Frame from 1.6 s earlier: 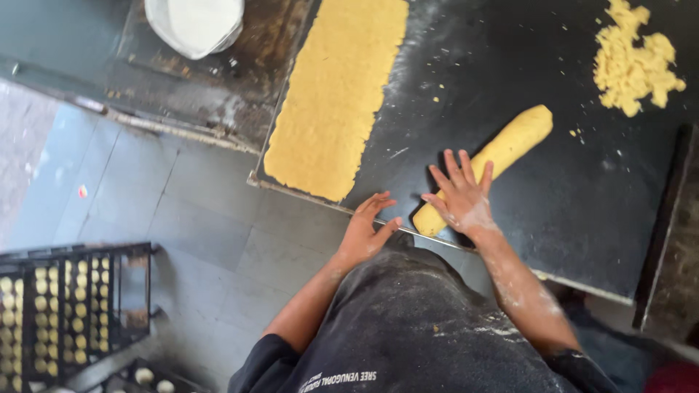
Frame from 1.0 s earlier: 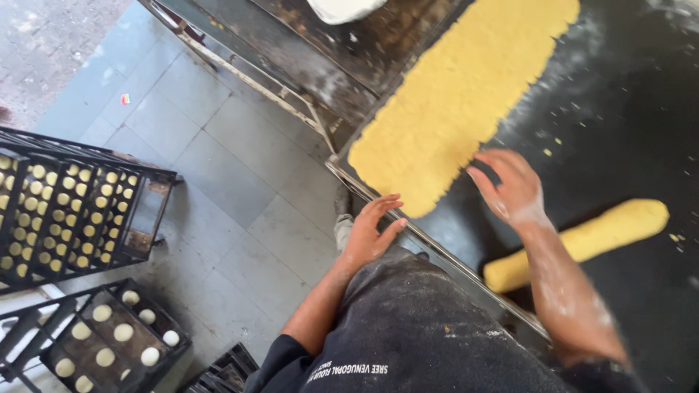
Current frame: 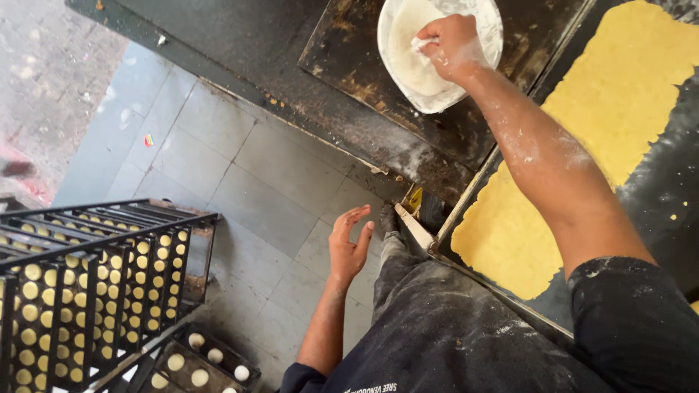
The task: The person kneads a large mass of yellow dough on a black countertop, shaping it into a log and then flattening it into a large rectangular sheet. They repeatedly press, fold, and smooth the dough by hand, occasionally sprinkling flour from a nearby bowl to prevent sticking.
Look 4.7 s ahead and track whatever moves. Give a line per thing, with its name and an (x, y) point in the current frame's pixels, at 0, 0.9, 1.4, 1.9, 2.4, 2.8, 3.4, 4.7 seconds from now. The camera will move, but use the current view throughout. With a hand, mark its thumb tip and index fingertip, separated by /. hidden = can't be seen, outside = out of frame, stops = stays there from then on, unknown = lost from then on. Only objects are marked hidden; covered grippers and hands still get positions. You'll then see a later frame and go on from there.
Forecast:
yellow dough log: (695, 308) (695, 308) (695, 308) (695, 308) (695, 308) (695, 308) (628, 305) (606, 197)
left hand: (371, 224)/(367, 212) (496, 292)/(500, 270) (492, 324)/(492, 312) (502, 345)/(502, 332) (489, 339)/(487, 327) (466, 325)/(464, 314) (588, 362)/(567, 307) (556, 273)/(544, 231)
right hand: (424, 50)/(423, 36) outside outside outside (690, 332)/(672, 323) unknown

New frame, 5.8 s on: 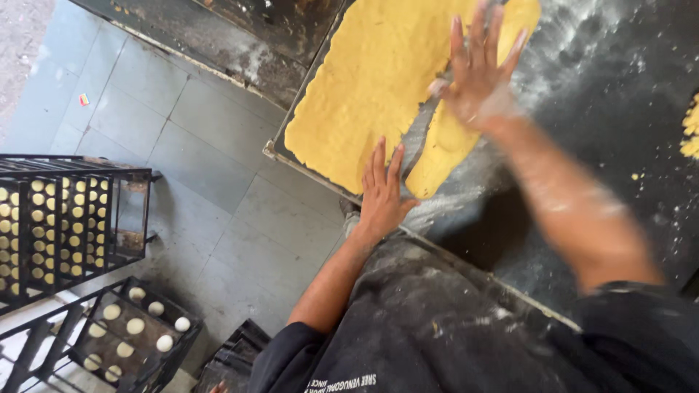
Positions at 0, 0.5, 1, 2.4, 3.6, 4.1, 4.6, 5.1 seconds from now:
yellow dough log: (467, 109) (481, 88) (486, 90) (460, 107) (482, 92) (495, 88) (493, 96) (492, 81)
left hand: (418, 202)/(398, 144) (427, 202)/(398, 136) (426, 200)/(394, 138) (426, 200)/(399, 140) (434, 183)/(441, 157) (427, 122)/(419, 91) (413, 115)/(403, 70) (414, 117)/(405, 71)
right hand: (421, 105)/(440, 54) (398, 134)/(423, 83) (415, 104)/(431, 74) (444, 97)/(475, 52) (440, 189)/(448, 160) (429, 190)/(450, 151) (403, 181)/(424, 144) (448, 116)/(456, 109)

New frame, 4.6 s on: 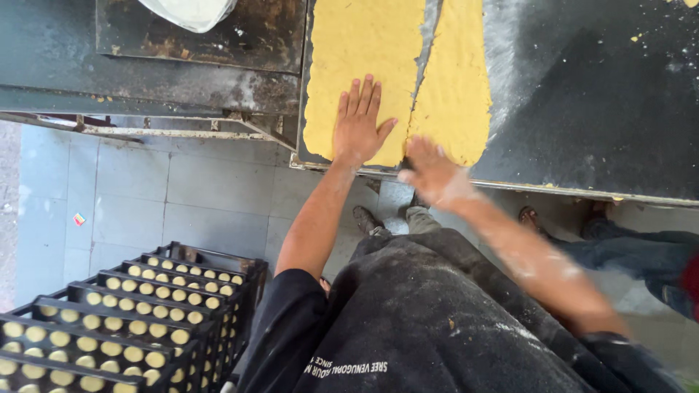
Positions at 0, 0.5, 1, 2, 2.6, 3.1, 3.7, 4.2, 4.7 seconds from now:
yellow dough log: (454, 79) (453, 69) (455, 55) (458, 61) (460, 53) (459, 56) (456, 54) (453, 42) (447, 33)
left hand: (394, 118)/(375, 81) (395, 119)/(377, 82) (418, 161)/(404, 119) (383, 106)/(363, 71) (389, 106)/(365, 69) (386, 105)/(360, 67) (439, 165)/(435, 129) (461, 177)/(470, 130) (468, 128)/(450, 99)
right hand: (400, 180)/(411, 142) (427, 112)/(433, 105) (412, 105)/(417, 70) (392, 146)/(406, 103) (387, 157)/(419, 116) (429, 150)/(453, 121) (515, 124)/(507, 108) (535, 122)/(523, 107) (440, 124)/(451, 93)

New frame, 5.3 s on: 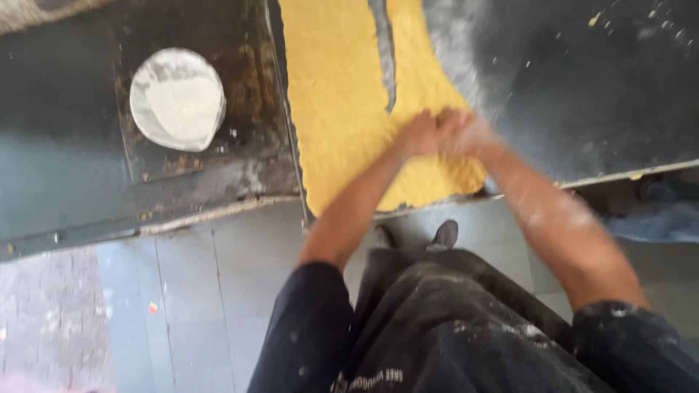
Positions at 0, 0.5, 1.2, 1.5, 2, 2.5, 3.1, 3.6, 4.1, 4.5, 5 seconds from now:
yellow dough log: (424, 90) (431, 87) (426, 100) (427, 87) (443, 116) (432, 101) (437, 108) (444, 120) (442, 113) (446, 92) (434, 87)
left hand: (461, 139)/(440, 123) (455, 123)/(429, 94) (443, 81)/(420, 63) (444, 62)/(419, 22) (442, 55)/(426, 35) (437, 29)/(429, 0) (423, 17)/outside outside (414, 1)/outside (405, 26)/outside (406, 46)/(407, 19)
right hand: (437, 140)/(438, 114) (429, 126)/(433, 96) (421, 89)/(424, 69) (409, 76)/(409, 37) (420, 72)/(427, 45) (406, 51)/(405, 4) (388, 41)/outside (397, 42)/outside (404, 35)/(413, 24) (394, 44)/(404, 19) (394, 69)/(407, 40)

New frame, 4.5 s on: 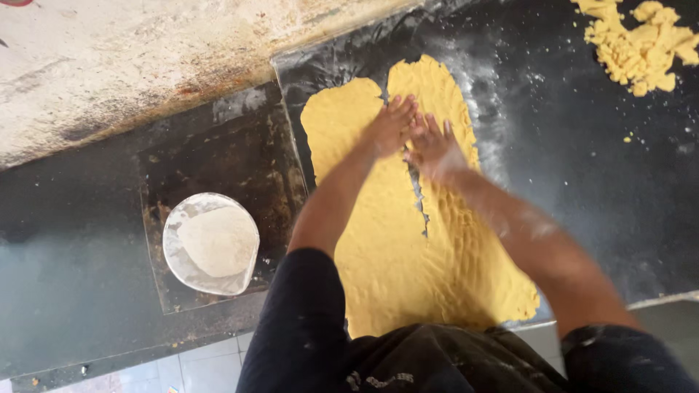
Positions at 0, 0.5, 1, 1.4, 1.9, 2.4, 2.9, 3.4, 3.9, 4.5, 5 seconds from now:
yellow dough log: (459, 196) (447, 193) (449, 181) (444, 184) (450, 180) (446, 175) (448, 174) (444, 171) (463, 185) (449, 176) (449, 177)
left hand: (415, 140)/(418, 115) (419, 157)/(416, 133) (420, 166)/(418, 141) (426, 187)/(422, 162) (427, 196)/(428, 173) (439, 221)/(423, 182) (453, 245)/(430, 197) (465, 276)/(443, 226) (480, 268)/(450, 223) (509, 272)/(492, 224) (515, 229)/(504, 211)
right hand: (408, 160)/(416, 136) (410, 180)/(420, 154) (413, 192)/(420, 163) (416, 215)/(423, 188) (415, 228)/(425, 193) (460, 248)/(463, 228) (501, 297)/(506, 271) (513, 318)/(512, 293) (534, 324)/(536, 298) (532, 315)/(534, 288) (519, 292)/(529, 264)

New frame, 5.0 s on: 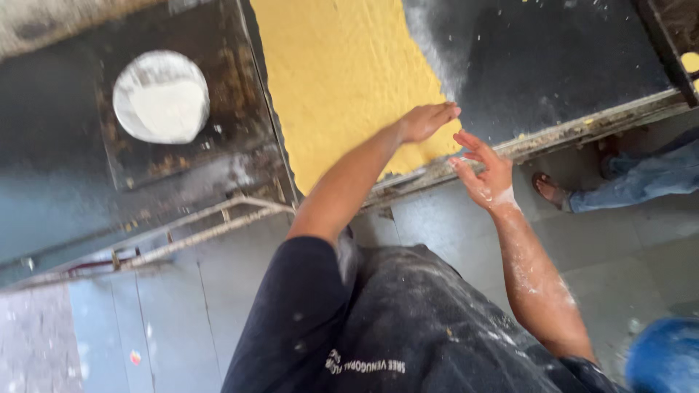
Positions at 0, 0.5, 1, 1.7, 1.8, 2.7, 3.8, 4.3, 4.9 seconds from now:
yellow dough log: (395, 66) (418, 57) (416, 66) (399, 73) (408, 62) (400, 70) (409, 81) (410, 73) (406, 88)
left hand: (459, 110)/(453, 101) (426, 131)/(420, 104) (436, 99)/(413, 116) (437, 97)/(423, 94) (428, 100)/(419, 59) (410, 70)/(400, 36) (403, 4)/(394, 18) (397, 13)/outside outside
right hand: (454, 154)/(463, 126) (410, 135)/(426, 102) (411, 130)/(425, 118) (414, 108)/(431, 93) (410, 103)/(427, 69) (391, 71)/(401, 41) (382, 30)/(392, 11) outside (376, 3)/outside

